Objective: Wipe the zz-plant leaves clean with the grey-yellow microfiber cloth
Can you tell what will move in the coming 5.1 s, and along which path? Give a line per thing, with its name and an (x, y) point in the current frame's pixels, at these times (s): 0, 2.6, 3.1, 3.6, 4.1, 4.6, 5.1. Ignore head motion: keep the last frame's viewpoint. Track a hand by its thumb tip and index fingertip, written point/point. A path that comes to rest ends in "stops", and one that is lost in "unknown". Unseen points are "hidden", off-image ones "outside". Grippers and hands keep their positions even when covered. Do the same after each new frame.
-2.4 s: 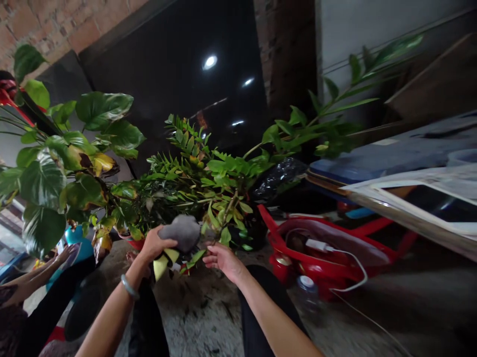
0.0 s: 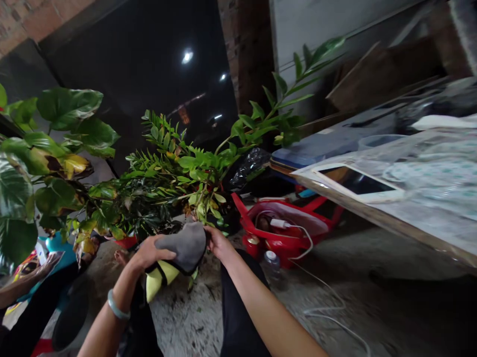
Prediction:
grey-yellow microfiber cloth: (177, 254) (123, 245) (116, 254) (145, 248) (157, 238) (160, 235) (163, 243)
left hand: (175, 254)/(175, 242) (119, 254)/(114, 242) (113, 259)/(108, 251) (137, 245)/(134, 233) (148, 233)/(146, 220) (157, 231)/(155, 220) (159, 236)/(157, 231)

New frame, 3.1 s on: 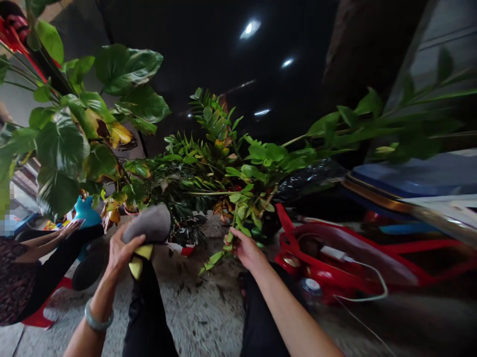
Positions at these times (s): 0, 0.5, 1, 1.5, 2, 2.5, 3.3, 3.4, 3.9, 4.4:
grey-yellow microfiber cloth: (146, 231) (180, 234) (196, 228) (196, 225) (198, 234) (209, 253) (189, 195) (198, 220) (193, 205) (166, 204)
left hand: (144, 235)/(138, 226) (174, 229)/(169, 216) (188, 220)/(184, 206) (195, 220)/(192, 208) (195, 226)/(191, 220) (205, 246)/(204, 234) (192, 202)/(185, 195) (200, 221)/(194, 211) (191, 220)/(184, 203) (168, 221)/(161, 207)

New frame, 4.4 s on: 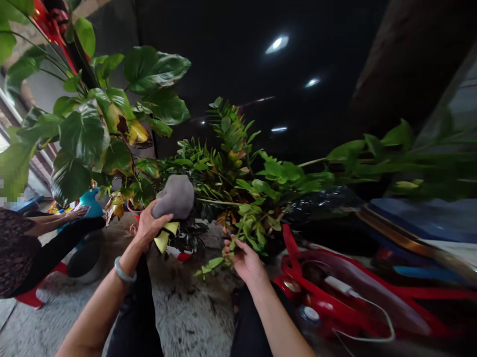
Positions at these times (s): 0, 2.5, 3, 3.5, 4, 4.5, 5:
grey-yellow microfiber cloth: (173, 204) (210, 248) (225, 250) (217, 273) (200, 242) (218, 279) (220, 274)
left hand: (173, 222)/(167, 207) (208, 245)/(206, 234) (221, 246)/(220, 232) (206, 264)/(212, 247) (197, 235)/(194, 229) (207, 272)/(209, 258) (214, 275)/(214, 262)

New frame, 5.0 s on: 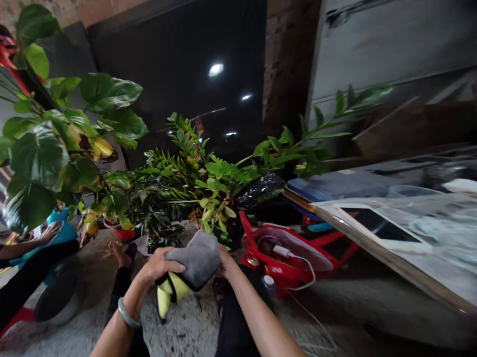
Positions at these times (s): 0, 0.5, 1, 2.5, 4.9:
grey-yellow microfiber cloth: (191, 267) (170, 269) (145, 262) (180, 274) (133, 193)
left hand: (185, 268)/(186, 257) (164, 262)/(165, 251) (146, 256)/(143, 255) (178, 308)/(176, 285) (145, 230)/(141, 235)
right hand: (201, 241)/(202, 243) (194, 276)/(197, 273) (188, 301)/(190, 297) (178, 286)/(185, 281) (132, 208)/(142, 199)

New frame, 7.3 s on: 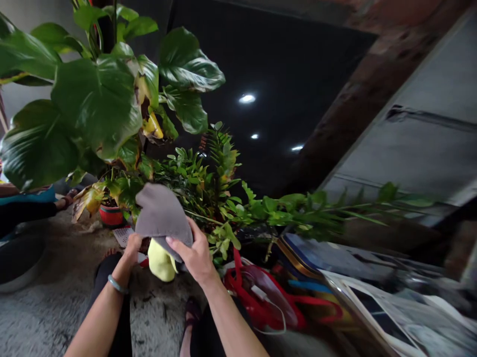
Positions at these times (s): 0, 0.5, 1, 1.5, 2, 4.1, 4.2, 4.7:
grey-yellow microfiber cloth: (164, 226) (151, 242) (175, 246) (189, 247) (177, 254) (180, 228) (181, 203) (181, 229)
right hand: (167, 238)/(172, 219) (158, 250)/(160, 229) (187, 237)/(191, 225) (199, 236)/(201, 231) (188, 239)/(189, 234) (188, 225)/(190, 206) (189, 215)/(194, 198) (191, 230)/(194, 212)

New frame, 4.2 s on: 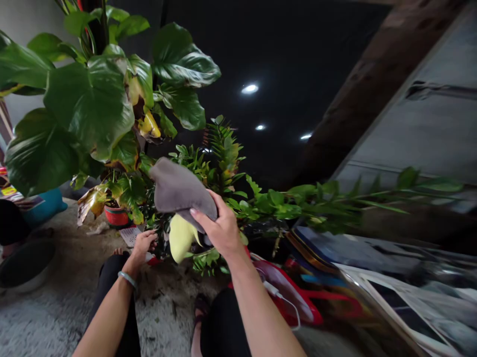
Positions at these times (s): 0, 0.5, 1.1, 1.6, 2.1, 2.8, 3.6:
grey-yellow microfiber cloth: (182, 201) (183, 227) (200, 201) (197, 201) (180, 239) (190, 245) (221, 244)
left hand: (160, 236)/(159, 235) (155, 228)/(155, 229) (162, 233)/(159, 231) (161, 234)/(160, 233) (157, 234)/(155, 231) (199, 282)/(187, 257) (215, 266)/(207, 239)
right hand: (189, 213)/(195, 195) (193, 227)/(195, 210) (202, 215)/(210, 205) (203, 213)/(209, 204) (193, 245)/(192, 226) (195, 296)/(195, 255) (242, 231)/(227, 232)

